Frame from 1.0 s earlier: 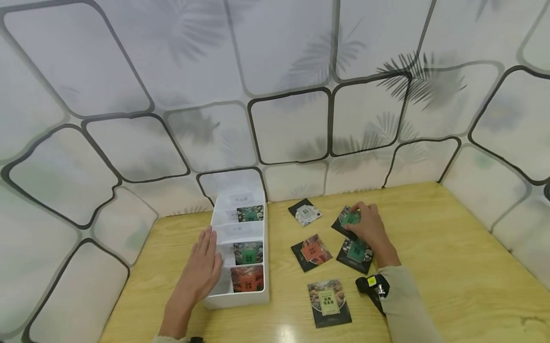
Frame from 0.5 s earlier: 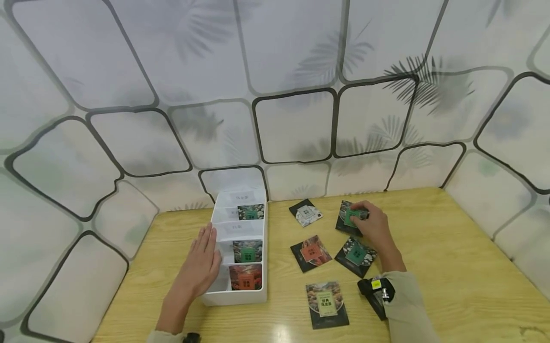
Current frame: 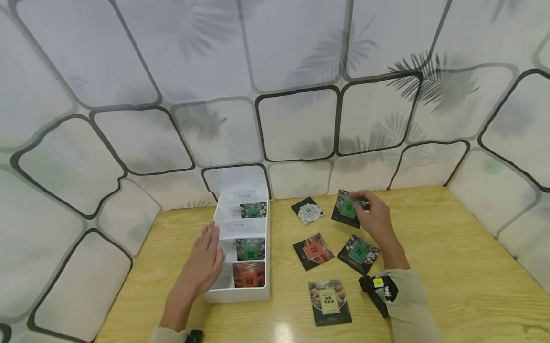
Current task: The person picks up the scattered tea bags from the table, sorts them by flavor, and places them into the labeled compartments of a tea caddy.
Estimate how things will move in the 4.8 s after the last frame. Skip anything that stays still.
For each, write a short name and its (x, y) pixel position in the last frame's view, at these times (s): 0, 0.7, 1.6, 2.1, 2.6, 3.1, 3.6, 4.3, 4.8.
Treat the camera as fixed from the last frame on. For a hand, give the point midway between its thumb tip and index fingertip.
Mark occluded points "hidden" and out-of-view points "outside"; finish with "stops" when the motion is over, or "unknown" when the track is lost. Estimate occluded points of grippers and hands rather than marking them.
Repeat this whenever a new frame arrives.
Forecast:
green-label tea bag: (348, 209) (345, 200) (314, 205) (300, 211) (276, 221) (258, 223) (248, 233) (247, 241) (247, 247)
right hand: (352, 200) (350, 190) (320, 197) (305, 204) (281, 212) (264, 215) (253, 223) (252, 232) (251, 237)

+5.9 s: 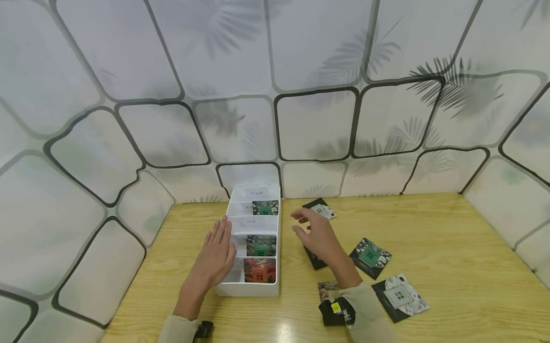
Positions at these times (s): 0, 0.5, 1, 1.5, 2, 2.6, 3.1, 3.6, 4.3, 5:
red-label tea bag: (315, 259) (315, 259) (315, 259) (322, 252) (320, 251) (323, 240) (324, 226) (325, 218) (319, 217) (292, 231)
right hand: (291, 221) (310, 226) (316, 237) (318, 245) (320, 246) (320, 234) (321, 219) (322, 212) (322, 210) (296, 224)

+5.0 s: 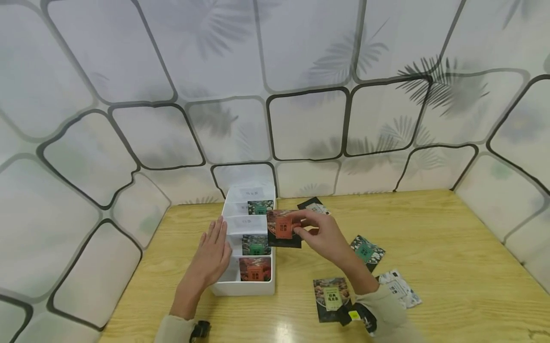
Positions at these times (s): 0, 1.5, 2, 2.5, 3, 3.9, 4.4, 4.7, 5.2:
red-label tea bag: (284, 229) (249, 258) (250, 264) (253, 273) stops
right hand: (290, 222) (256, 252) (257, 258) (260, 253) (281, 224) (311, 202) (313, 207) (313, 209) (317, 208)

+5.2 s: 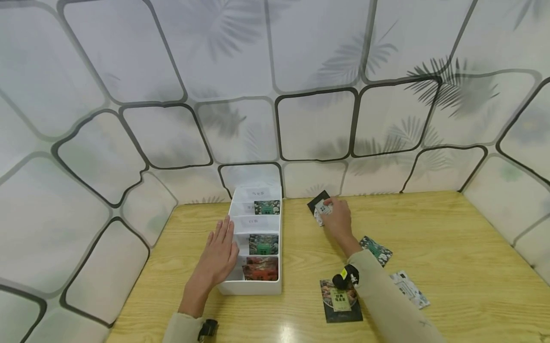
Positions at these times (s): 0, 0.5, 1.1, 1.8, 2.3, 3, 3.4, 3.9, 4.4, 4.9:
white-label tea bag: (321, 208) (325, 208) (332, 196) (329, 191) (327, 193) (318, 198) (306, 201) (295, 203) (282, 201) (268, 207)
right hand: (323, 209) (328, 204) (330, 194) (332, 192) (332, 191) (326, 193) (316, 196) (305, 197) (291, 195) (276, 201)

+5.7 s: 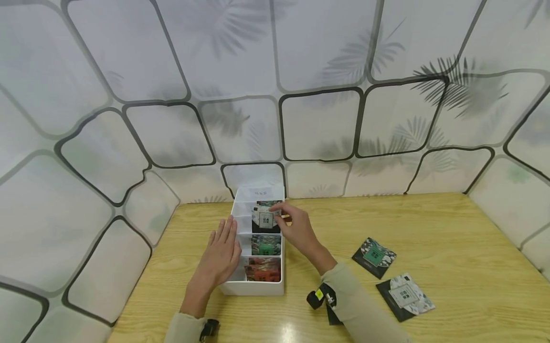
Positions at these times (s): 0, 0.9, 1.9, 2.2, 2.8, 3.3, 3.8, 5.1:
yellow-label tea bag: (334, 314) (334, 314) (334, 314) (334, 314) (334, 314) (334, 314) (347, 307) (341, 279)
right hand: (272, 214) (272, 217) (293, 227) (301, 236) (317, 262) (331, 287) (338, 298) (338, 272)

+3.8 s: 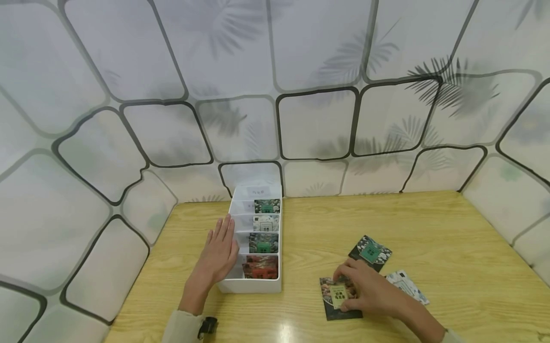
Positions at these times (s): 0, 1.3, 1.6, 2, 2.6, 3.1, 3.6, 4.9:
yellow-label tea bag: (340, 297) (335, 271) (332, 259) (329, 245) (319, 223) (306, 209) (296, 199) (270, 180)
right hand: (335, 295) (335, 269) (334, 255) (330, 240) (319, 218) (309, 205) (299, 195) (275, 176)

